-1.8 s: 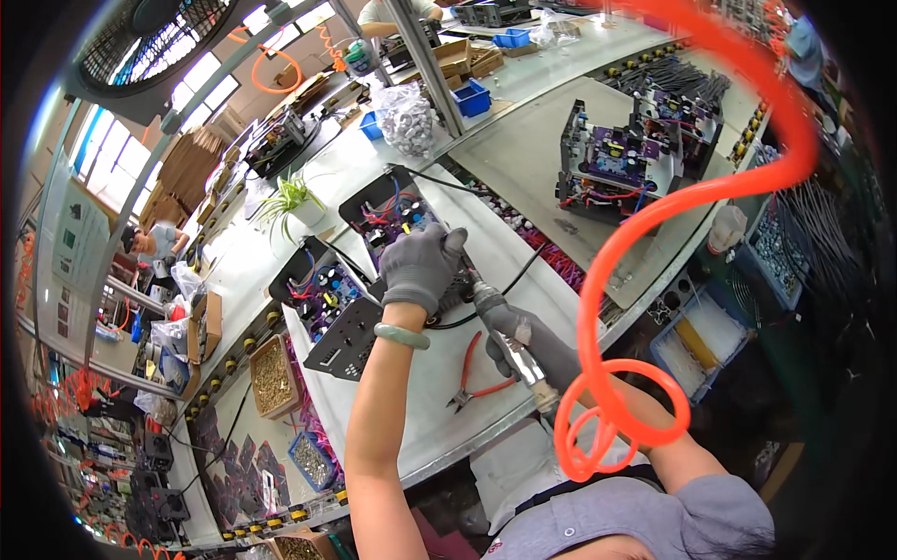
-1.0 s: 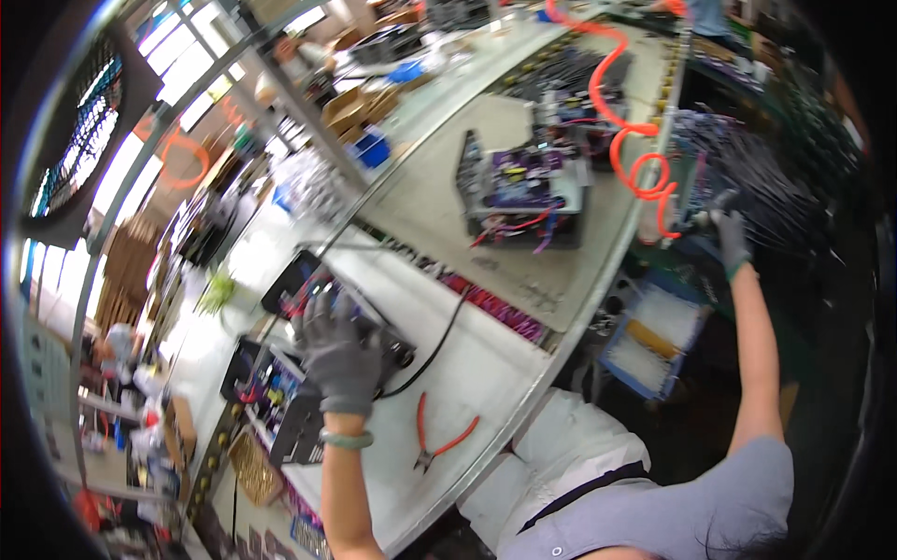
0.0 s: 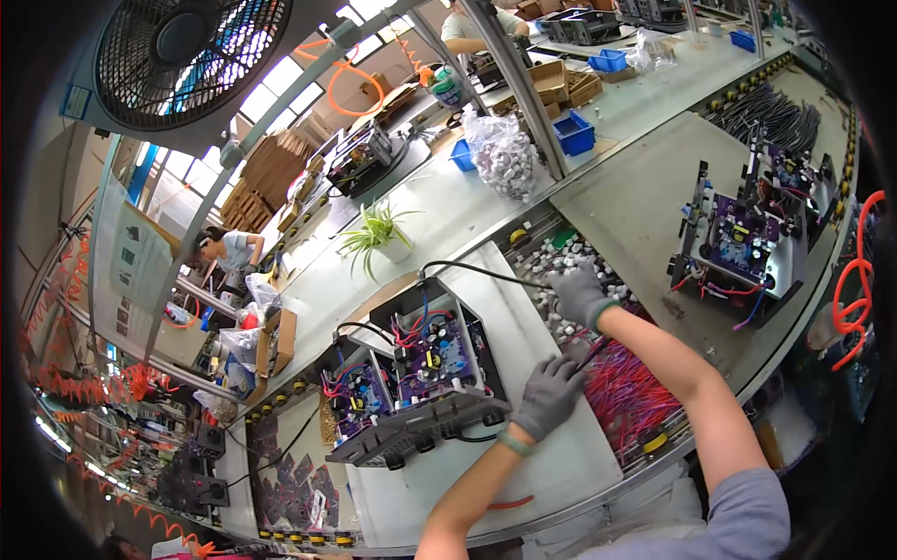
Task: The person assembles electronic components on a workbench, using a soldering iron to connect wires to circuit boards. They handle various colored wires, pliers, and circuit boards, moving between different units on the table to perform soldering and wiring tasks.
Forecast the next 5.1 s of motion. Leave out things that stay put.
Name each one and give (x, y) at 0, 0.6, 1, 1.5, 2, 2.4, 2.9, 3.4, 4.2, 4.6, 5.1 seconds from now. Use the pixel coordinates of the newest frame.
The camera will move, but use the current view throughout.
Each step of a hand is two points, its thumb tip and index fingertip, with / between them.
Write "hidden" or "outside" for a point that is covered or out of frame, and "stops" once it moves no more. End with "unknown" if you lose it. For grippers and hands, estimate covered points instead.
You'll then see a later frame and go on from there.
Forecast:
red-handled pliers: (505, 504) (505, 504) (505, 504) (458, 487) (506, 486) (567, 457) (682, 360) (690, 298) (530, 453) (708, 418) (718, 394)
white pallet board: (469, 427) (469, 427) (469, 427) (469, 427) (469, 427) (469, 427) (444, 435) (377, 460) (287, 481) stops
grey-green pallet board: (687, 238) (687, 238) (687, 238) (687, 238) (687, 238) (687, 238) (687, 238) (697, 227) (629, 317) (537, 372) (537, 372)
black power cable: (540, 286) (519, 415) (383, 305) (437, 414) (433, 415) (437, 421) (254, 498) stops
open chassis with purple circuit board: (739, 245) (739, 245) (739, 245) (739, 245) (739, 245) (739, 245) (739, 245) (739, 245) (739, 245) (484, 414) (450, 421)
open chassis with purple circuit board: (792, 182) (792, 182) (792, 182) (792, 182) (792, 182) (792, 182) (792, 182) (792, 182) (792, 182) (792, 182) (628, 285)
left hand: (583, 390)/(585, 380) (598, 451)/(593, 431) (396, 460)/(405, 438) (358, 442)/(380, 431) (353, 433)/(372, 433) (374, 457)/(366, 451) (569, 391)/(562, 388) (475, 419)/(466, 428) (478, 387)/(463, 367) (432, 393)/(429, 374) (419, 443)/(422, 441)
right hand: (559, 300)/(559, 289) (637, 428)/(635, 420) (363, 418)/(343, 408) (476, 526)/(451, 508) (508, 509)/(496, 502) (571, 471)/(573, 452) (676, 387)/(677, 378) (684, 333)/(686, 310) (543, 469)/(553, 460) (691, 420)/(698, 390) (678, 314)/(680, 278)

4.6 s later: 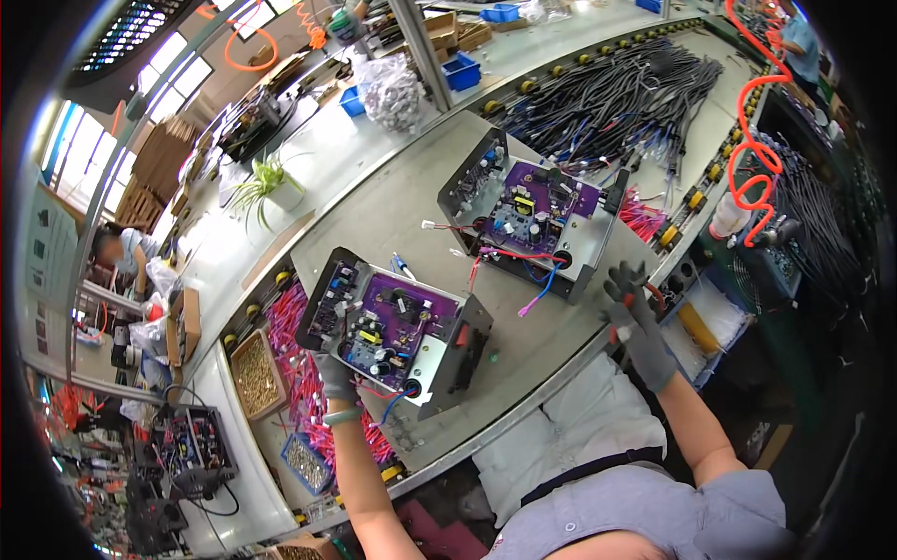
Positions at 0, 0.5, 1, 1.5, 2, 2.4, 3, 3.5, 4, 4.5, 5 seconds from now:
red-handled pliers: (622, 308) (626, 285) (628, 264) (525, 355) (492, 393) (432, 411) (444, 414) (618, 264) (565, 291) (572, 328) (571, 308)
open chassis with purple circuit board: (392, 329) (360, 340) (366, 355) stops
open chassis with purple circuit board: (535, 213) (512, 188) (510, 221) stops
left hand: (339, 332)/(332, 314) (338, 388)/(340, 386) (380, 448)/(370, 442) (403, 401)/(409, 386) (406, 420)/(402, 414) (409, 427)/(407, 425) (419, 423)/(420, 425) (518, 352)/(529, 352) (525, 336)/(535, 335) (544, 307)/(551, 300) (548, 292)/(553, 290)
right hand: (605, 307)/(605, 282) (568, 217)/(565, 186) (623, 268)/(618, 259) (560, 377)/(531, 322) (517, 394)/(500, 375) (449, 420)/(441, 397) (469, 416)/(457, 402) (623, 287)/(624, 253) (573, 313)/(577, 283) (580, 322)/(566, 337) (585, 317)/(571, 334)

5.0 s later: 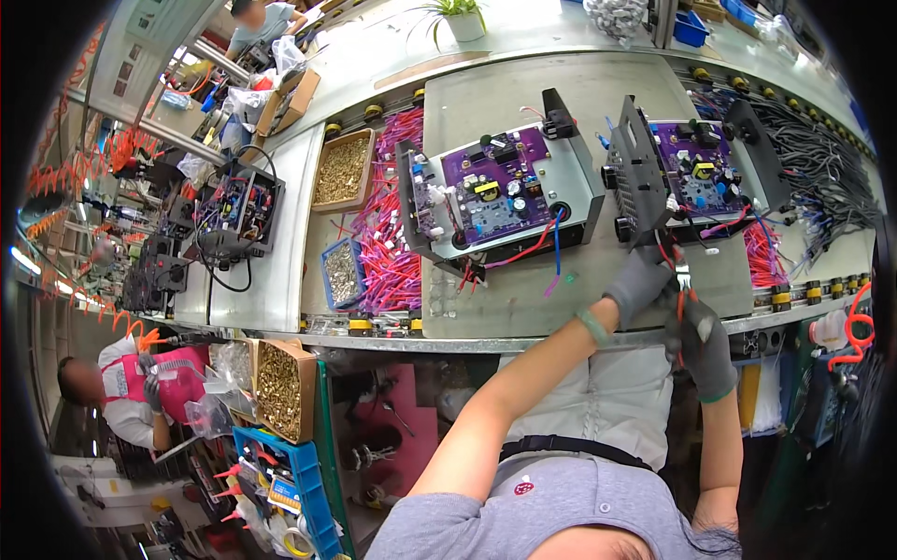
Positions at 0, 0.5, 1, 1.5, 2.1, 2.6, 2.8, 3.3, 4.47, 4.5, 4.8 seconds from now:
red-handled pliers: (684, 291) (673, 292) (632, 284) (685, 283) stops
open chassis with purple circuit board: (498, 193) (498, 193) (512, 190) (576, 185) (573, 187) (576, 190) (577, 191) (576, 188) (578, 180) stops
left hand: (677, 262)/(679, 264) (418, 302)/(415, 294) (478, 281)/(452, 249) (541, 255)/(504, 218) (508, 269)/(502, 248) (550, 134)/(541, 114) (547, 135)/(543, 123) (541, 131)/(540, 124) (597, 160)/(604, 147) (597, 160)/(602, 148) (615, 186)/(599, 175)
right hand: (696, 308)/(672, 312) (669, 314)/(672, 276) (661, 298)/(655, 270) (595, 101)/(594, 93) (606, 123)/(597, 124) (618, 135)/(619, 134) (611, 140)/(614, 136) (597, 135)/(594, 127) (618, 171)/(623, 164) (618, 174)/(624, 166) (626, 174)/(630, 172)

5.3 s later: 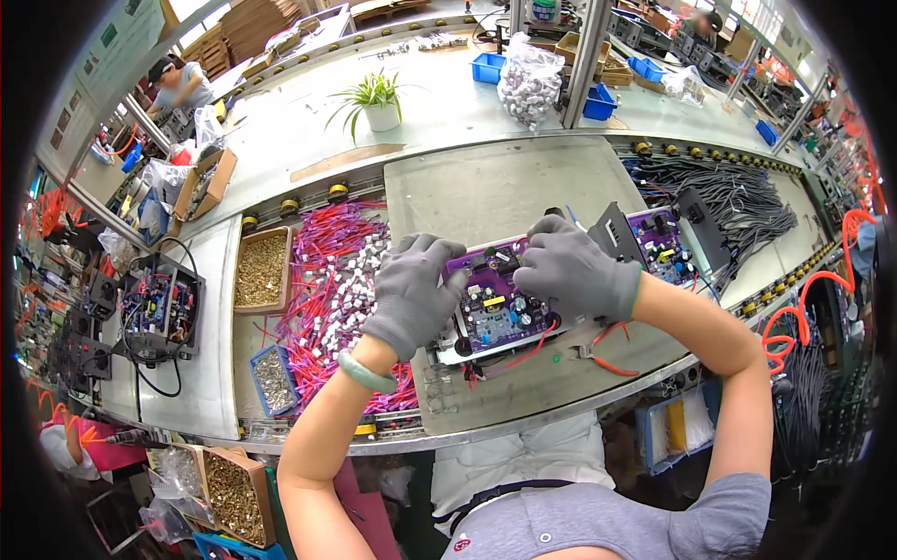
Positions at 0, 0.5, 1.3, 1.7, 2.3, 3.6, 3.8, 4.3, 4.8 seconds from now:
left hand: (460, 271)/(458, 254) (468, 273)/(465, 260) (505, 388)/(510, 363) (510, 385)/(510, 372) (541, 327)/(551, 340) (543, 410)/(547, 390) (527, 409)/(530, 390) (496, 376)/(485, 348) (489, 366)/(485, 345)
right hand: (538, 286)/(539, 287) (540, 293)/(541, 290) (518, 286)/(514, 284) (518, 297)/(513, 289) (555, 332)/(559, 327) (452, 305)/(454, 281) (454, 313)/(461, 291) (496, 405)/(502, 391) (497, 343)/(478, 327)

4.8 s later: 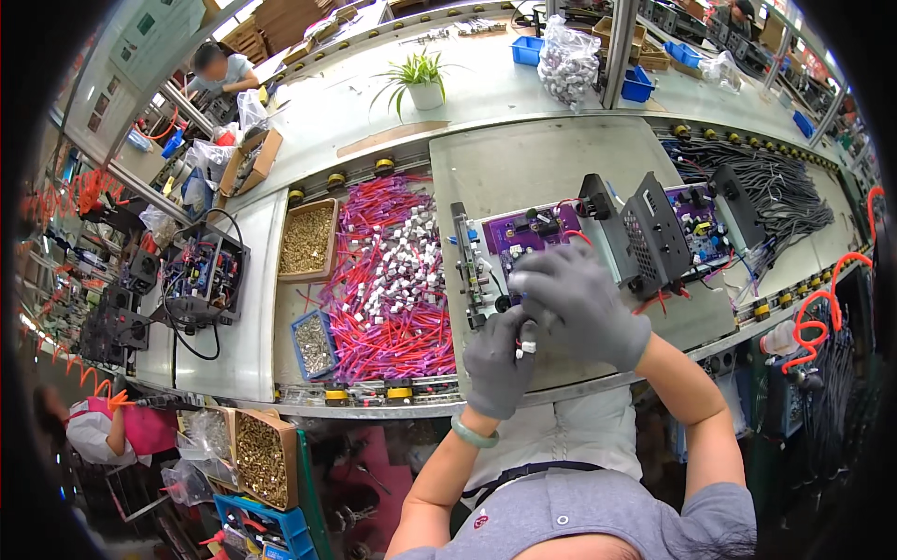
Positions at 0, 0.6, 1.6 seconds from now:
left hand: (526, 328)/(523, 306) (504, 338)/(504, 318) (496, 230)/(478, 235)
right hand: (535, 302)/(517, 284) (503, 277)/(503, 263) (516, 305)/(514, 300)

